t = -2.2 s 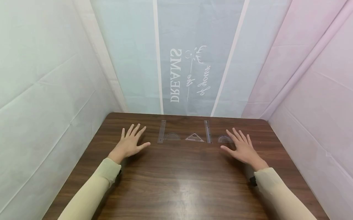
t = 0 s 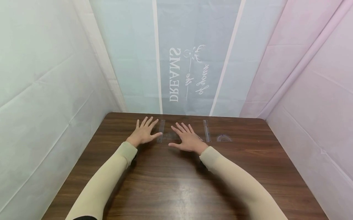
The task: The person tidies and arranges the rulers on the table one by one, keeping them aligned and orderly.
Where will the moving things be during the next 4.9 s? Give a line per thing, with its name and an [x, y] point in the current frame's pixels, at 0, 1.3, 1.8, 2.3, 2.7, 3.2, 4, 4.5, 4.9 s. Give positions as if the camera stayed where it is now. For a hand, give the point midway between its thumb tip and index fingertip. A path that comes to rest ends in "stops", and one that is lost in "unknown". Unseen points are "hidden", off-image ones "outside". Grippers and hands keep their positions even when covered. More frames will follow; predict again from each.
right hand: [173, 136] [163, 137] stops

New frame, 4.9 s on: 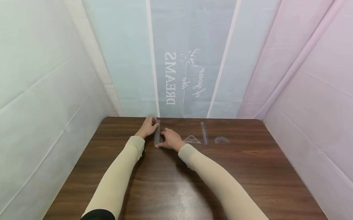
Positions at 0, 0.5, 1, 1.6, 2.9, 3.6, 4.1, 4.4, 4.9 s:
clear plastic ruler: [157, 133] [156, 132] [158, 132] [163, 139] [166, 151] [160, 161] [156, 166] [154, 166] [150, 166]
left hand: [159, 122] [157, 120] [156, 120] [161, 125] [165, 141] [159, 150] [156, 154] [154, 155] [152, 155]
right hand: [160, 141] [160, 140] [162, 141] [167, 149] [171, 162] [165, 173] [162, 177] [159, 178] [155, 179]

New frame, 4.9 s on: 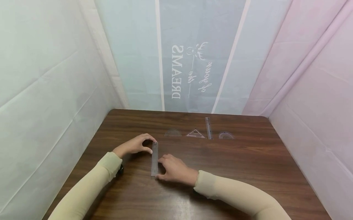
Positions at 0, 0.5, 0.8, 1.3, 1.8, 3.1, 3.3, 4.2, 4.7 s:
left hand: [157, 148] [156, 149] [156, 149] [156, 150] [156, 150] [157, 149] [158, 147] [174, 139] [186, 136]
right hand: [159, 171] [158, 174] [158, 175] [158, 175] [158, 174] [159, 175] [159, 174] [176, 159] [197, 150]

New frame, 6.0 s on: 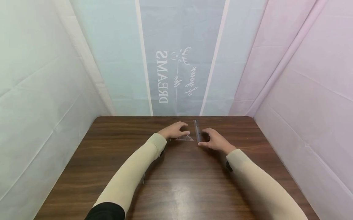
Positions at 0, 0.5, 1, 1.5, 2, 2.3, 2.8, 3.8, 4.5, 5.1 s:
left hand: [192, 129] [195, 130] [195, 128] [196, 126] [198, 124] [199, 124] [197, 125] [196, 125] [194, 122] [193, 119]

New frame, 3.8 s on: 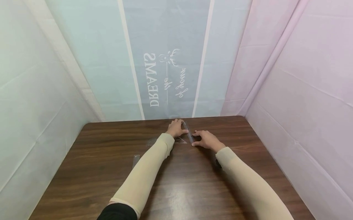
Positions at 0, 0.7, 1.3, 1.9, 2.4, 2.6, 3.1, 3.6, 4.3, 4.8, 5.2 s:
bluish transparent ruler: [188, 133] [188, 131] [186, 130] [179, 135] [171, 140] [169, 141] [162, 148] [158, 152] [150, 164] [146, 169] [144, 170]
left hand: [189, 127] [186, 124] [185, 121] [177, 125] [170, 129] [168, 131] [161, 137] [156, 142] [149, 154] [147, 158] [146, 160]
right hand: [194, 140] [195, 139] [192, 140] [185, 145] [179, 150] [176, 152] [169, 159] [164, 163] [156, 175] [151, 181] [149, 182]

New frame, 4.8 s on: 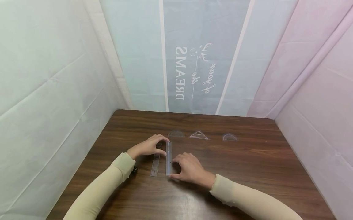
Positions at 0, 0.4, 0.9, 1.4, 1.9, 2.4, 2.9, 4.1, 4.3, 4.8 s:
right hand: [173, 171] [170, 172] [169, 172] [169, 173] [168, 174] [169, 174] [169, 174] [170, 172] [171, 170] [176, 152]

